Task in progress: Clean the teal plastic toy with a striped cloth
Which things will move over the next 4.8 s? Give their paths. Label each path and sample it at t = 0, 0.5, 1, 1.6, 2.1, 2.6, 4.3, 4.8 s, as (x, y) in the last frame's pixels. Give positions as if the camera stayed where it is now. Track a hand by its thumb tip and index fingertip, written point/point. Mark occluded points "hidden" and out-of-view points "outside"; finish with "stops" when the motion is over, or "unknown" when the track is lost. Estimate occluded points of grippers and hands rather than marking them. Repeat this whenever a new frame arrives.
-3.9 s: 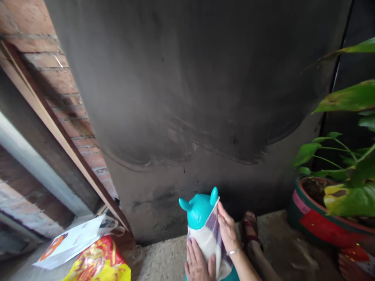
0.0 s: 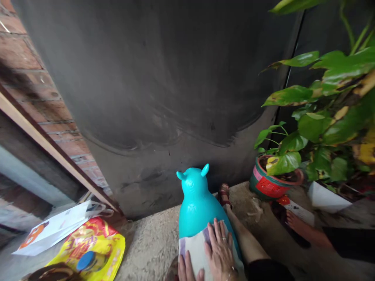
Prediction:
white and purple striped cloth: (202, 251) (203, 253) (206, 261) (206, 261) (202, 222) (209, 256) (200, 219) (206, 249)
right hand: (207, 241)/(209, 223) (207, 240)/(208, 222) (207, 240)/(209, 221) (207, 245)/(211, 223) (201, 215)/(205, 199) (214, 262)/(224, 243) (211, 206)/(217, 201) (228, 237)/(226, 227)

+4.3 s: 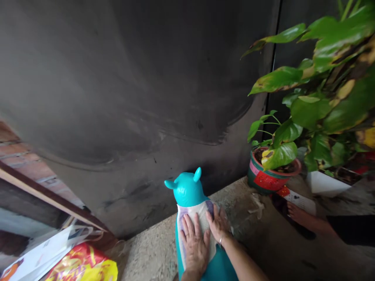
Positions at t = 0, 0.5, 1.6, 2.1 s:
white and purple striped cloth: (198, 230) (208, 264) (204, 255) (201, 241)
left hand: (203, 230)/(195, 215) (191, 269)/(186, 251) outside (193, 250)/(185, 238)
right hand: (209, 213)/(215, 205) (230, 246)/(227, 234) (238, 277)/outside (203, 234)/(200, 217)

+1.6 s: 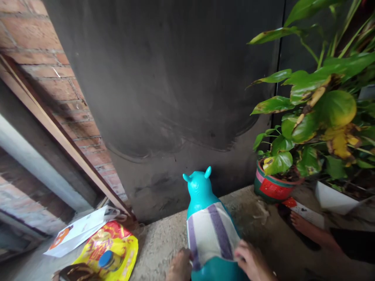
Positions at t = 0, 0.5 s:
left hand: (186, 258)/(193, 257) (201, 236)/(195, 227)
right hand: (237, 252)/(238, 258) (210, 222)/(208, 209)

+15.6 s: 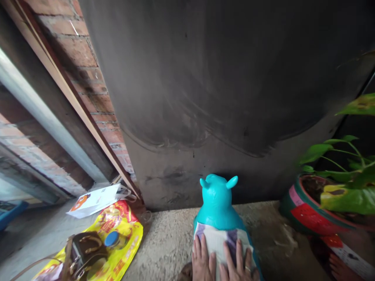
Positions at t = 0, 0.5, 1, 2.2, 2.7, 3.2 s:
white and purple striped cloth: (219, 248) (216, 234) (221, 254) (220, 237) (225, 238) (226, 247)
left hand: (208, 253)/(202, 238) (205, 238)/(198, 226) (210, 263)/(203, 248) (215, 241)/(206, 227) (218, 240)/(210, 224) (219, 253)/(215, 235)
right hand: (224, 257)/(224, 240) (221, 244)/(219, 226) (224, 258)/(228, 241) (230, 227)/(232, 212) (236, 243)/(239, 231) (235, 244)/(242, 232)

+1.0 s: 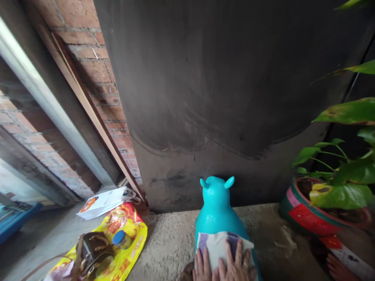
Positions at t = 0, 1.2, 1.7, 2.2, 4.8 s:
white and purple striped cloth: (220, 251) (220, 235) (225, 236) (225, 245) outside
left hand: (210, 260)/(204, 246) (215, 239)/(206, 226) (218, 238)/(210, 223) (219, 250)/(215, 234) outside
right hand: (224, 254)/(227, 239) (229, 225)/(231, 212) (234, 241)/(238, 230) (234, 241)/(240, 231) outside

